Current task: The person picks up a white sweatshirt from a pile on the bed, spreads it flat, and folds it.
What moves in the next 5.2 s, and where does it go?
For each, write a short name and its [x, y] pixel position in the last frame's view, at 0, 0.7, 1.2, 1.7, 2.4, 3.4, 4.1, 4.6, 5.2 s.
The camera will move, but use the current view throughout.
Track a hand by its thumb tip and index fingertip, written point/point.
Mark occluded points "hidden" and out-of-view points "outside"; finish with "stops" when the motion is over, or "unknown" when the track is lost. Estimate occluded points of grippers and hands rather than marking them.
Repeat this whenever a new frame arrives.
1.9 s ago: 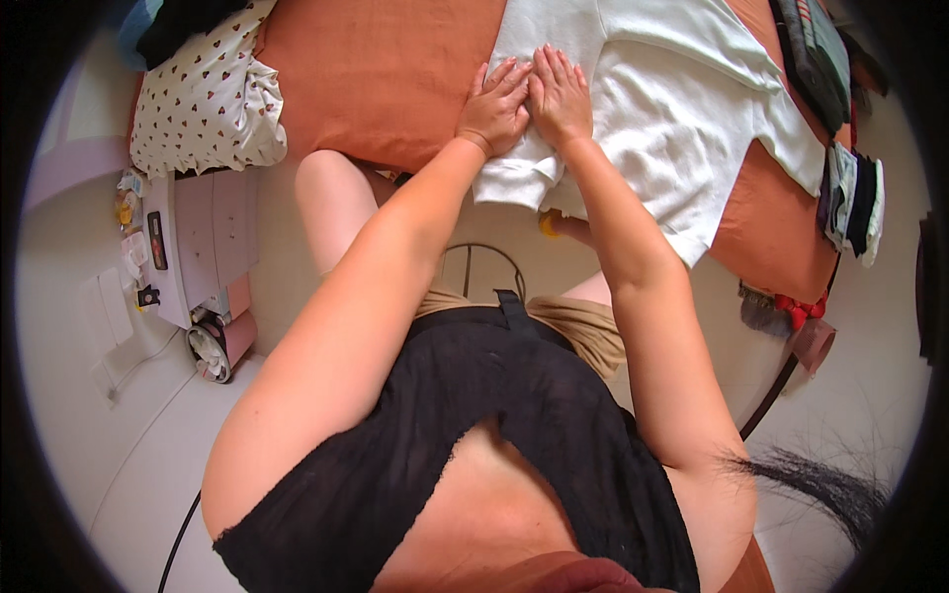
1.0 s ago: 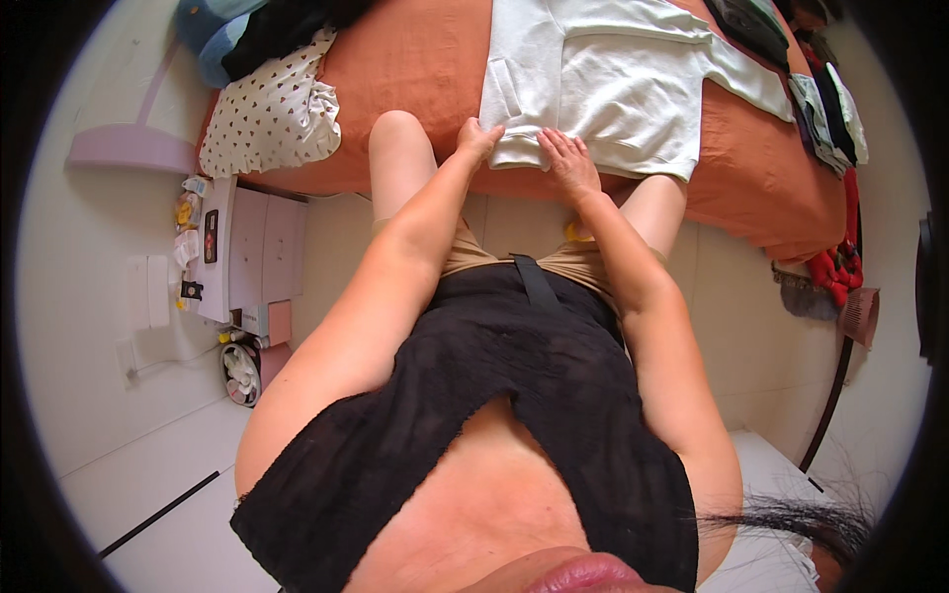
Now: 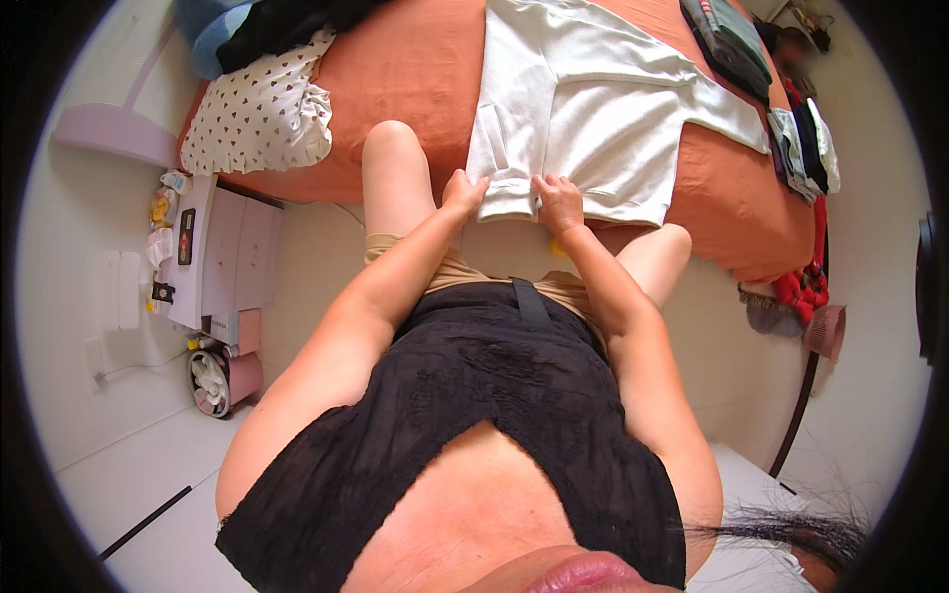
white sweatshirt: [590, 104] [577, 93] [567, 90] [555, 85] [562, 104] [559, 105] [549, 87] stops
left hand: [491, 181]/[469, 182] [500, 103]/[468, 96] [484, 103]/[473, 103] [483, 106]/[476, 99] [483, 109]/[477, 103] [482, 108]/[477, 101] [475, 106]/[472, 102] [481, 104]/[478, 99] [482, 103]/[479, 101]
right hand: [542, 199]/[536, 184] [553, 139]/[553, 122] [517, 80]/[520, 57] [502, 40]/[504, 23] [512, 8]/[512, 6] [474, 12]/[479, 13] [480, 8]/outside [475, 43]/[478, 22] [482, 33]/[480, 14]

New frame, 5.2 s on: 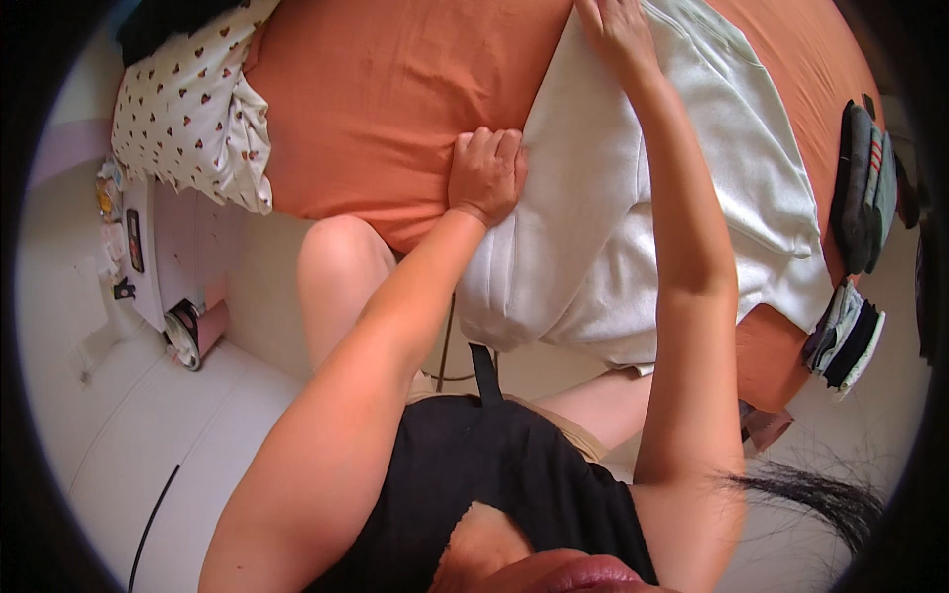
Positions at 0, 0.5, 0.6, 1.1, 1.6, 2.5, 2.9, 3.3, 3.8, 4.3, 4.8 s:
white sweatshirt: [635, 163] [630, 178] [637, 182] [667, 192] [646, 179] [671, 249] [659, 232] [662, 231] [660, 216] [658, 217] [658, 203]
left hand: [525, 150]/[521, 144] [523, 146]/[520, 136] [523, 146]/[518, 135] [516, 145]/[513, 132] [522, 143]/[518, 132] [531, 125]/[519, 115] [536, 137]/[527, 128] [544, 182]/[535, 169] [529, 187]/[524, 176] [511, 206]/[507, 195] [502, 220]/[503, 208]
right hand: [575, 14]/outside [564, 113]/[584, 71] [560, 95]/[584, 52] [558, 52]/[575, 19] [795, 240]/[802, 259] [601, 331]/[592, 320] [585, 342]/[575, 333] [567, 345]/[556, 330] [570, 339]/[564, 322] [634, 260]/[655, 235] [604, 147]/[631, 115]

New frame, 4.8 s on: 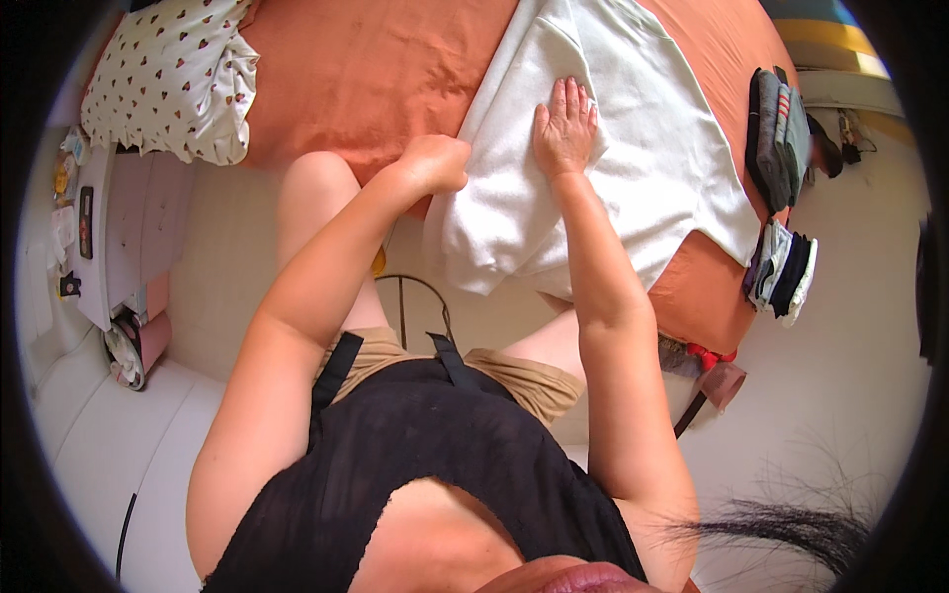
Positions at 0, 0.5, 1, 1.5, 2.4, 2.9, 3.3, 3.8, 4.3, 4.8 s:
white sweatshirt: [590, 145] [583, 125] [572, 110] [578, 110] [568, 114] [558, 110] [575, 120] [569, 119] [571, 145] [575, 151]
left hand: [456, 169]/[455, 162] [496, 124]/[490, 100] [488, 134]/[499, 109] [507, 120]/[482, 89] [507, 52]/[469, 44] [485, 78]/[473, 44] [482, 70]/[477, 37] [475, 71]/[474, 54] [486, 83]/[473, 71] [472, 165]/[433, 149]
right hand: [540, 107]/[561, 81] [531, 57]/[548, 29] outside outside outside [479, 118]/[501, 83] [452, 237]/[460, 187] [559, 108]/[590, 89] [537, 142]/[568, 118] [508, 194]/[532, 169]

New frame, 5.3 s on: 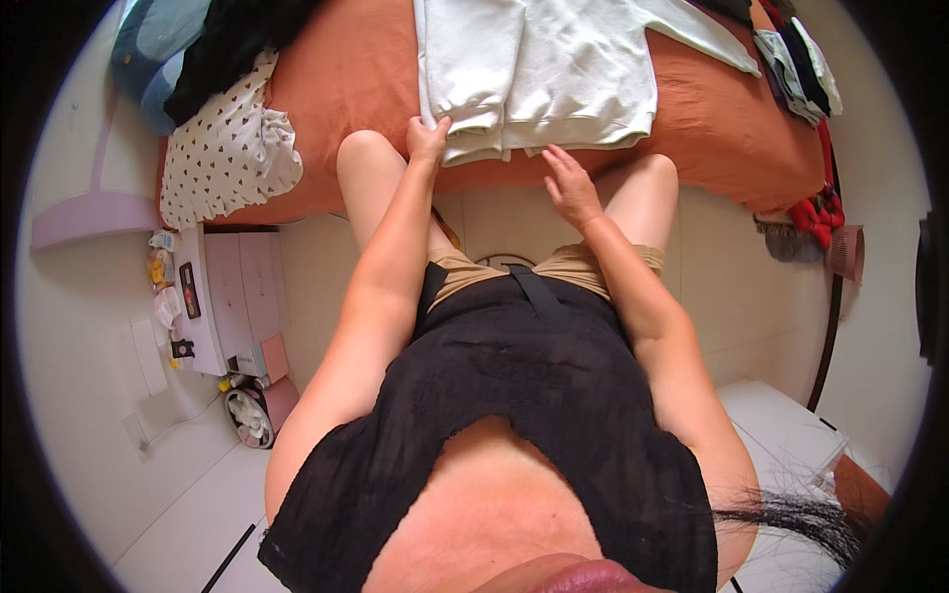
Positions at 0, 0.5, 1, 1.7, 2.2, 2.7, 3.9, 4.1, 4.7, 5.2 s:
white sweatshirt: [537, 42] [541, 42] [546, 54] [541, 47] [533, 52] [523, 65] [534, 53] [531, 59] [530, 46] [530, 59]
left hand: [453, 117]/[430, 119] [443, 120]/[421, 123] [434, 126]/[415, 131] [501, 77]/[487, 48] [490, 85]/[491, 58] [485, 92]/[492, 63] unknown
right hand: [550, 175]/[548, 148] [638, 124]/[649, 111] [659, 153]/[655, 129] [614, 107]/[620, 87] [561, 59]/[561, 36] outside outside outside outside outside

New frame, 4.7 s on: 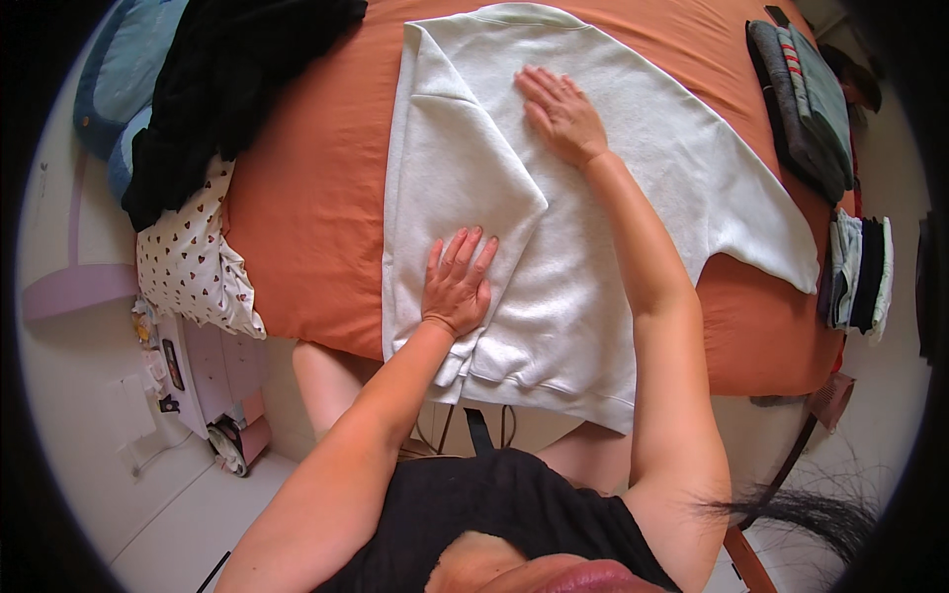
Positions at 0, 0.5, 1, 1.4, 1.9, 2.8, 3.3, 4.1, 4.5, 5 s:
white sweatshirt: [555, 205] [552, 208] [559, 209] [561, 207] [576, 210] [543, 201] [549, 210] [536, 206] [557, 192] [545, 226]
right hand: [532, 102]/[528, 73] [524, 61]/[530, 34] [595, 132]/[607, 98] [675, 125]/[694, 106] [726, 198]/[740, 175] [789, 217]/[800, 216] [781, 236]/[793, 225] [797, 254]/[797, 270] [847, 223]/[850, 223] unknown

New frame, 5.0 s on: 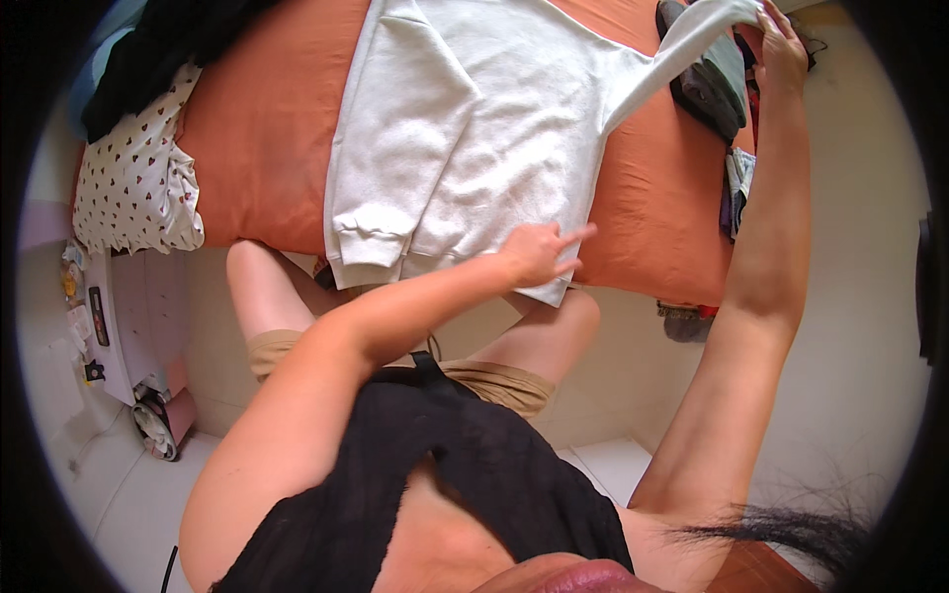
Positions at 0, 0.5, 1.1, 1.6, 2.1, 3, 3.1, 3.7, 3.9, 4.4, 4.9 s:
white sweatshirt: [477, 126] [420, 127] [417, 128] [435, 128] [435, 123] [436, 121] [438, 120] [438, 119] [437, 124] [443, 124] [447, 132]
left hand: [575, 259]/[587, 226] [490, 223]/[492, 220] [428, 216]/[431, 211] [422, 217]/[425, 208] [407, 215]/[410, 203] [394, 110]/[380, 103] [381, 105]/[367, 95] [345, 115]/[345, 100] stops

